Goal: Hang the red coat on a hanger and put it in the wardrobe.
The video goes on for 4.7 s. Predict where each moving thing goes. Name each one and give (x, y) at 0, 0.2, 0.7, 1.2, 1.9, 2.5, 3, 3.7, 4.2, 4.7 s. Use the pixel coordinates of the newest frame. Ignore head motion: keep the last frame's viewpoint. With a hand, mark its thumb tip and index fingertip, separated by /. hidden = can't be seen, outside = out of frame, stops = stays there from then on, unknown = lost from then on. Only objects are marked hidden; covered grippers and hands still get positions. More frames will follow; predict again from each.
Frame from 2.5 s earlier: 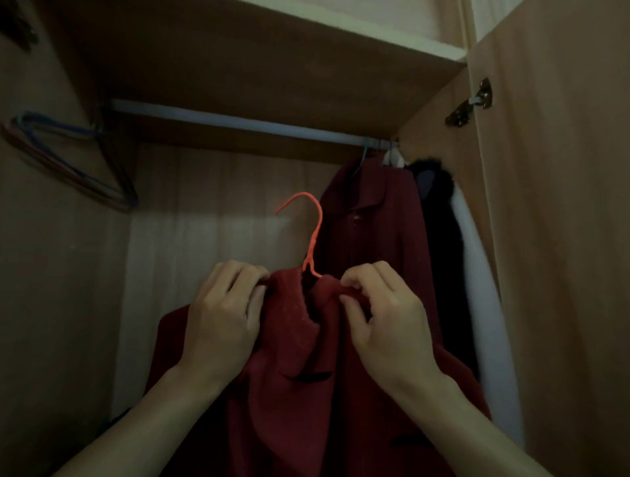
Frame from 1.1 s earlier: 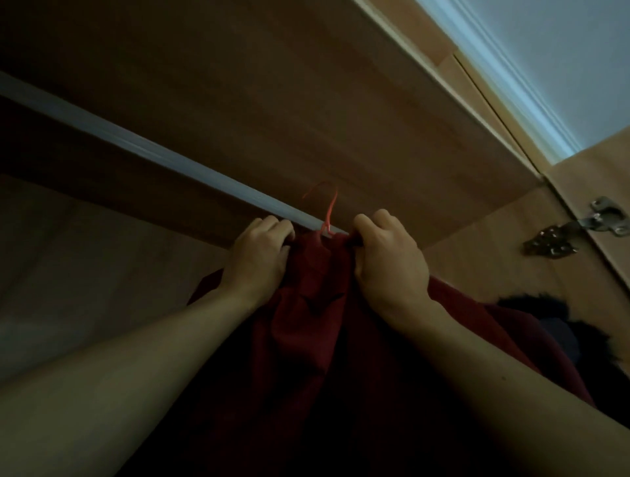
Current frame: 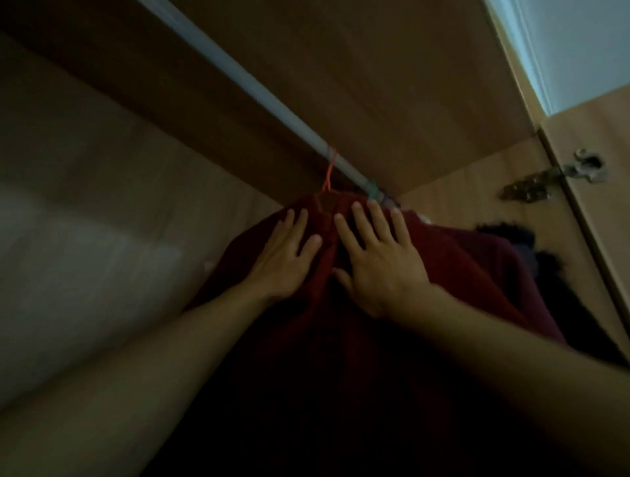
red coat on orange hanger: (340, 344) (346, 338) (402, 359) (381, 384) (396, 414) (398, 424) outside outside stops
left hand: (318, 239)/(304, 214) (328, 247)/(307, 212) (384, 277)/(361, 247) (351, 274)/(341, 254) (312, 446)/(281, 400) outside/(276, 433) outside unknown
right hand: (328, 266)/(337, 213) (335, 270)/(343, 219) (377, 298)/(387, 253) (360, 306)/(370, 253) outside/(319, 427) outside/(311, 449) outside unknown

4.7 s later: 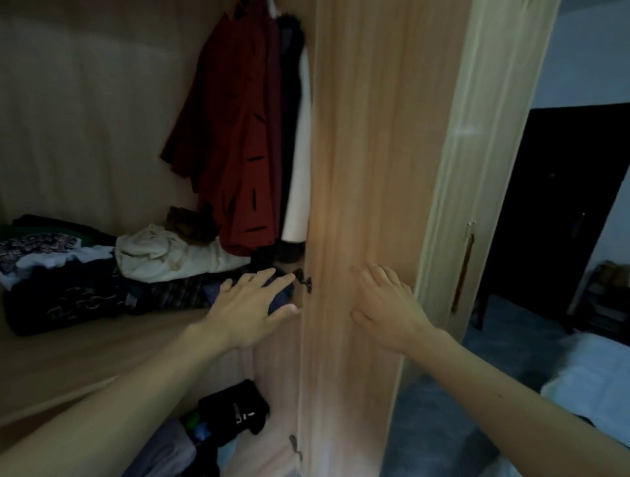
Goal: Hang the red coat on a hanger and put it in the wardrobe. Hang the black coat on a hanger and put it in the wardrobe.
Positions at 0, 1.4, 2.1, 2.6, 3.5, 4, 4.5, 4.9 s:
left hand: (300, 307)/(292, 272) outside outside outside outside outside outside outside
right hand: (353, 309)/(355, 269) outside outside outside outside outside outside outside

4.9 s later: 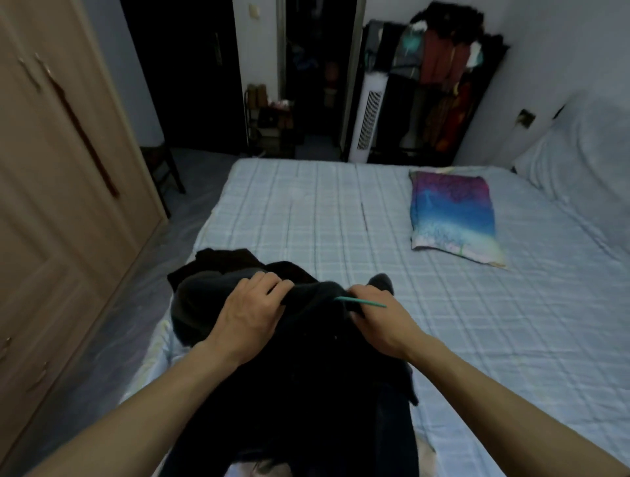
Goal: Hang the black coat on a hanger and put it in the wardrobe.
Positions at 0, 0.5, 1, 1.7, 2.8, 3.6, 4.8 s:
black coat on teal hanger: (300, 369) (307, 343) (315, 272) (297, 265) (314, 327) (365, 344) (445, 370)
left hand: (281, 301)/(288, 284) (269, 220)/(276, 197) (251, 28)/outside (234, 99)/(244, 52) (293, 223)/(281, 193) (328, 265)/(337, 241) (427, 296)/(464, 272)
right hand: (349, 309)/(343, 303) (364, 216)/(364, 206) (374, 66)/(380, 43) (338, 93)/(333, 77) (320, 204)/(341, 168) (370, 230)/(367, 215) (456, 284)/(469, 255)

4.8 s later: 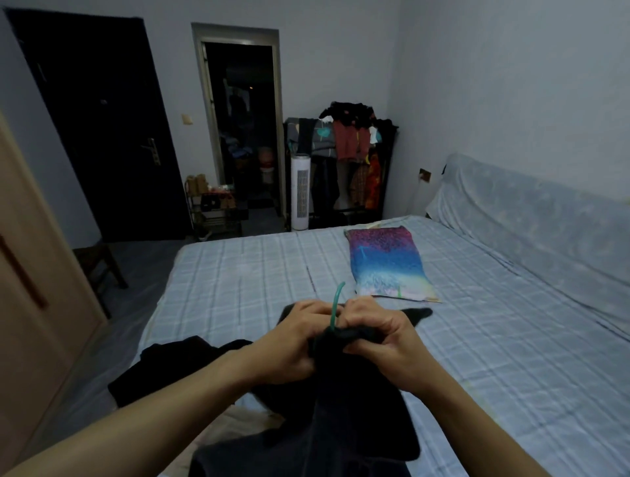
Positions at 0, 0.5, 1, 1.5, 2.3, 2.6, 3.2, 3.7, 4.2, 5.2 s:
black coat on teal hanger: (340, 408) (351, 420) (313, 389) (256, 365) (134, 363) outside hidden hidden hidden hidden
left hand: (335, 349)/(355, 325) (337, 360)/(358, 332) (303, 296)/(306, 283) (238, 242)/(227, 223) outside unknown
right hand: (338, 338)/(333, 318) (359, 358)/(351, 337) (326, 328)/(340, 306) (302, 256)/(303, 236) (192, 119)/(197, 86) unknown

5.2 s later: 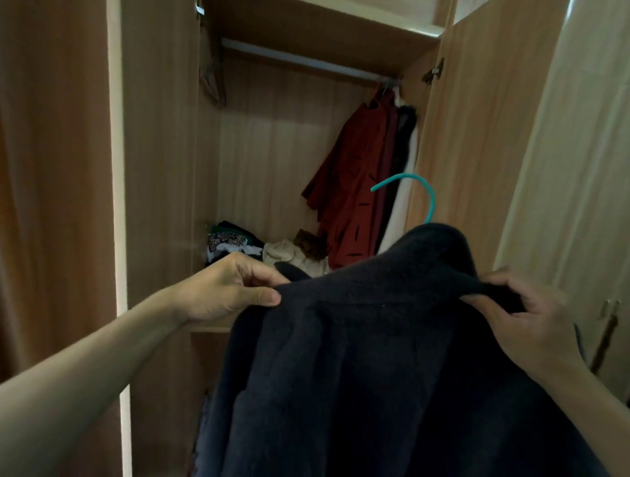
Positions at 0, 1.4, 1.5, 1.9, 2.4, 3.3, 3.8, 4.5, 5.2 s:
black coat on teal hanger: (384, 379) (405, 400) (408, 401) (421, 413) (418, 400) (389, 301) (328, 235) (322, 192) (320, 148)
left hand: (281, 299)/(297, 295) (309, 291)/(329, 288) (313, 293)/(335, 285) (351, 335)/(327, 292) (318, 325)/(341, 295) (326, 229)/(331, 217) (288, 189)/(294, 176) (295, 160)/(298, 151) (300, 106)/(304, 98)
right hand: (464, 290)/(473, 287) (508, 327)/(509, 323) (504, 319)/(508, 313) (491, 311)/(503, 315) (478, 321)/(494, 326) (437, 249)/(440, 245) (364, 187)/(372, 183) (351, 167)/(355, 164) (343, 111)/(347, 109)

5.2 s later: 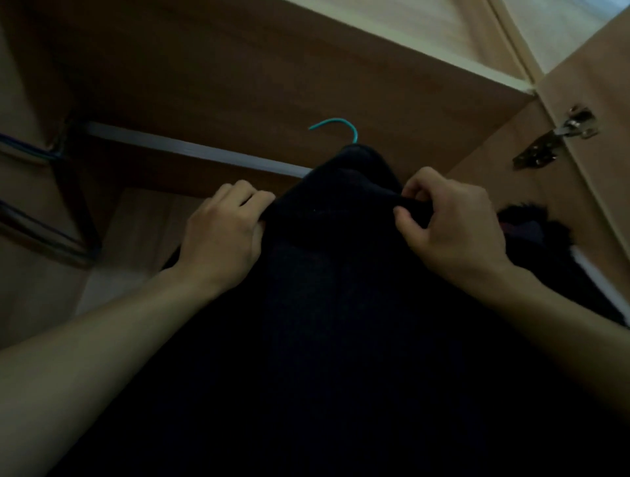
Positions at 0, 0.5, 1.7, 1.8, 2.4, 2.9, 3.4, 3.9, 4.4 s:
black coat on teal hanger: (330, 329) (353, 283) (391, 338) (393, 339) (449, 350) (409, 408) (414, 436) outside outside
left hand: (260, 216)/(269, 196) (297, 207)/(303, 201) (350, 276)/(318, 251) (352, 289)/(318, 261) (409, 292)/(381, 271) (354, 361)/(304, 325) (363, 438)/(314, 398) (401, 453)/(361, 415) outside
right hand: (395, 209)/(406, 200) (378, 195)/(384, 190) (361, 292)/(355, 251) (363, 301)/(354, 259) (404, 306)/(401, 266) (374, 379)/(370, 321) (381, 432)/(377, 372) (395, 443)/(386, 379) outside

